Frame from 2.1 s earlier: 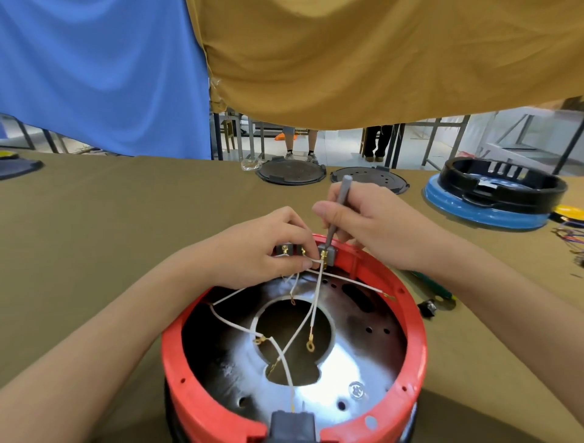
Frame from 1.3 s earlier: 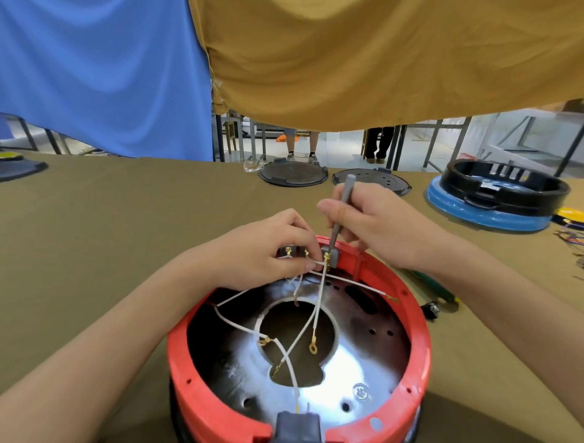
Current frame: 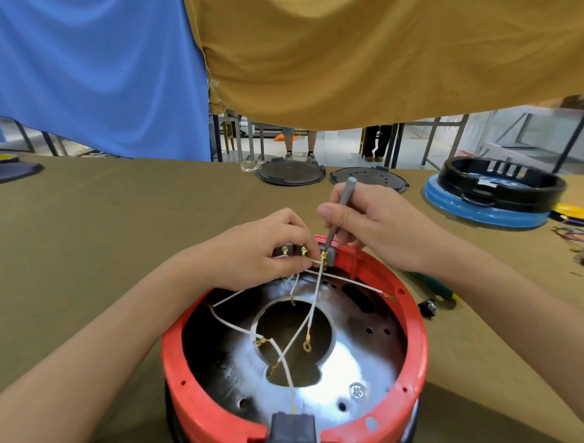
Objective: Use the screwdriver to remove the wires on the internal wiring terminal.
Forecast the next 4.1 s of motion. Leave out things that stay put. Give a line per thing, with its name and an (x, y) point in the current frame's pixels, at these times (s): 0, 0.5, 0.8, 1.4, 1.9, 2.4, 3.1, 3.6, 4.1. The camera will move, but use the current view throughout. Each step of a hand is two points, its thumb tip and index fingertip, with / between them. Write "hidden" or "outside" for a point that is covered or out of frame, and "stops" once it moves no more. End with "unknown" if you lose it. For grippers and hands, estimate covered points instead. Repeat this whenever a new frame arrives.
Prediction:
small grey screwdriver: (339, 213) (349, 217) (341, 211) (347, 219) (353, 205) (334, 219) (330, 218) (321, 232) (331, 217)
left hand: (315, 267)/(326, 265) (314, 264)/(323, 269) (314, 264)/(325, 268) (314, 264)/(321, 269) (312, 265)/(319, 257) (308, 266)/(302, 265) (311, 275)/(307, 272) stops
right hand: (318, 202)/(328, 223) (333, 195)/(333, 225) (321, 198)/(330, 223) (329, 197)/(331, 228) (336, 186)/(336, 214) (318, 208)/(323, 221) (308, 210)/(320, 226) (294, 237)/(309, 244) (312, 204)/(329, 224)

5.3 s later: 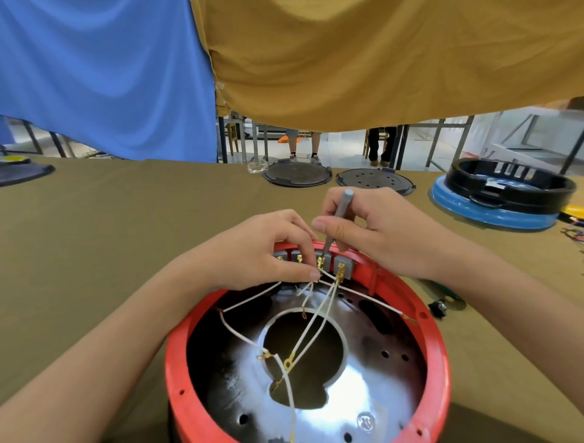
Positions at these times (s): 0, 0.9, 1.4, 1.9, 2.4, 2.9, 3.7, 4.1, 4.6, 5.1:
right hand: (312, 217)/(327, 232) (317, 203)/(329, 225) (318, 199)/(329, 223) (311, 206)/(318, 221) (317, 204)/(327, 223) (303, 222)/(312, 231) (308, 212)/(320, 226) (318, 203)/(327, 220) (310, 205)/(321, 222) (318, 202)/(327, 222)

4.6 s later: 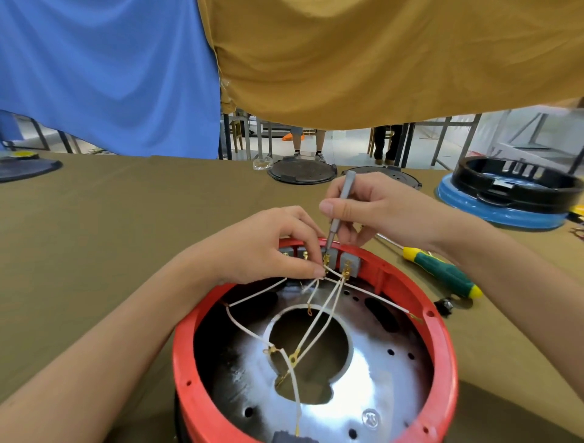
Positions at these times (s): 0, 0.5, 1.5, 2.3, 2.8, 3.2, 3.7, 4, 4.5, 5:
small grey screwdriver: (339, 210) (343, 216) (345, 212) (345, 212) (343, 222) (344, 215) (345, 211) (345, 213) (346, 213) (336, 211)
left hand: (327, 274)/(325, 272) (327, 274)/(323, 274) (328, 276)/(327, 274) (326, 276)/(324, 273) (328, 276)/(325, 274) (327, 275)/(323, 273) (330, 279)/(340, 272) (328, 281)/(333, 280) (330, 276)/(329, 255) (314, 270)/(301, 265)

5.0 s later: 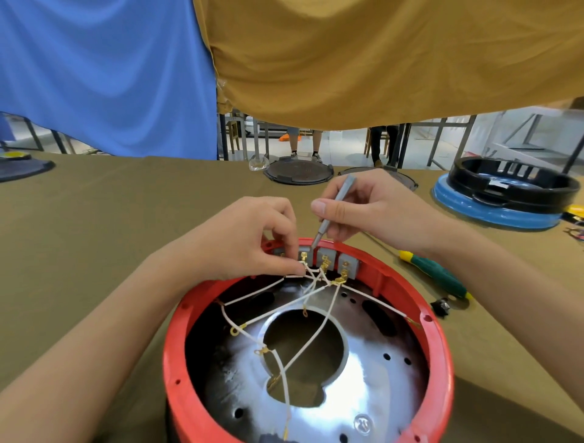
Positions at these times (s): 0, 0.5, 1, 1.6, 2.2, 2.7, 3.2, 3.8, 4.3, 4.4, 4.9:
red round cooker housing with wiring: (308, 351) (311, 350) (301, 356) (296, 355) (297, 355) (301, 356) stops
left hand: (310, 272)/(297, 267) (304, 265)/(303, 264) (310, 272)/(309, 272) (312, 275)/(307, 276) stops
right hand: (312, 201)/(318, 217) (311, 194)/(319, 218) (317, 203)/(327, 226) (311, 206)/(322, 226) (306, 214)/(318, 233) (309, 212)/(319, 229) (318, 208)/(325, 225) (318, 203)/(327, 226) (311, 210)/(320, 227) (315, 205)/(323, 226) (322, 201)/(326, 222)

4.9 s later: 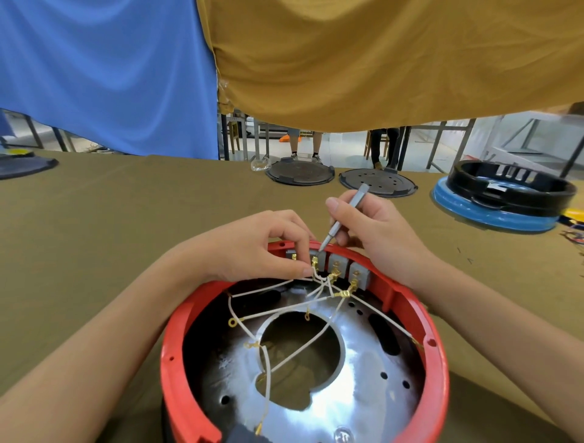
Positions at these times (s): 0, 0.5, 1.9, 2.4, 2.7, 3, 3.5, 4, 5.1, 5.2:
small grey screwdriver: (343, 217) (340, 218) (335, 222) (339, 217) (335, 226) (346, 215) (340, 219) (340, 220) (340, 217) (342, 215)
right hand: (326, 201)/(329, 222) (320, 204)/(324, 220) (316, 207)/(321, 225) (321, 200)/(326, 222) (319, 204)/(332, 234) (330, 197)/(335, 219) (320, 204)/(328, 223) (324, 200)/(332, 228) (325, 198)/(330, 222) (325, 195)/(331, 217)

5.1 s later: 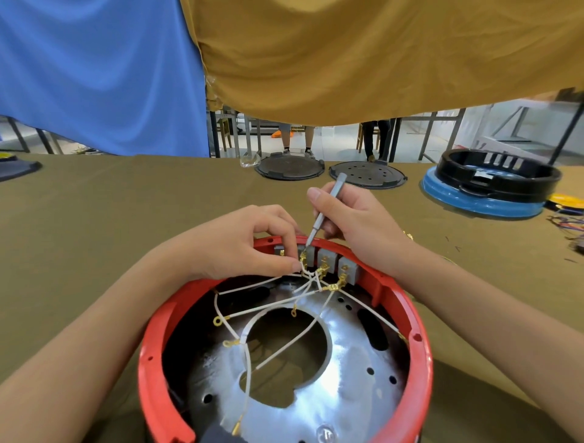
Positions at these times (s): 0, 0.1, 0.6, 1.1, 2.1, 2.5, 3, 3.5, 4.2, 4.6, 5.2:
small grey screwdriver: (325, 210) (327, 207) (315, 226) (326, 209) (326, 213) (328, 216) (329, 212) (319, 214) (314, 217) (308, 211) (307, 212)
left hand: (305, 267)/(296, 269) (303, 269)/(296, 269) (304, 269)/(296, 271) (303, 270)/(295, 272) (302, 271)/(294, 273) (305, 272)/(296, 274) (300, 274)/(299, 270) (279, 258)/(273, 249) (292, 265)/(284, 257) (300, 273)/(288, 264) (299, 273)/(288, 264)
right hand: (309, 191)/(315, 215) (309, 188)/(316, 210) (298, 203)/(307, 238) (308, 192)/(314, 216) (310, 192)/(315, 220) (311, 192)/(318, 222) (314, 191)/(317, 220) (308, 195)/(305, 222) (295, 208)/(300, 222) (287, 199)/(293, 218) (285, 203)/(290, 220)

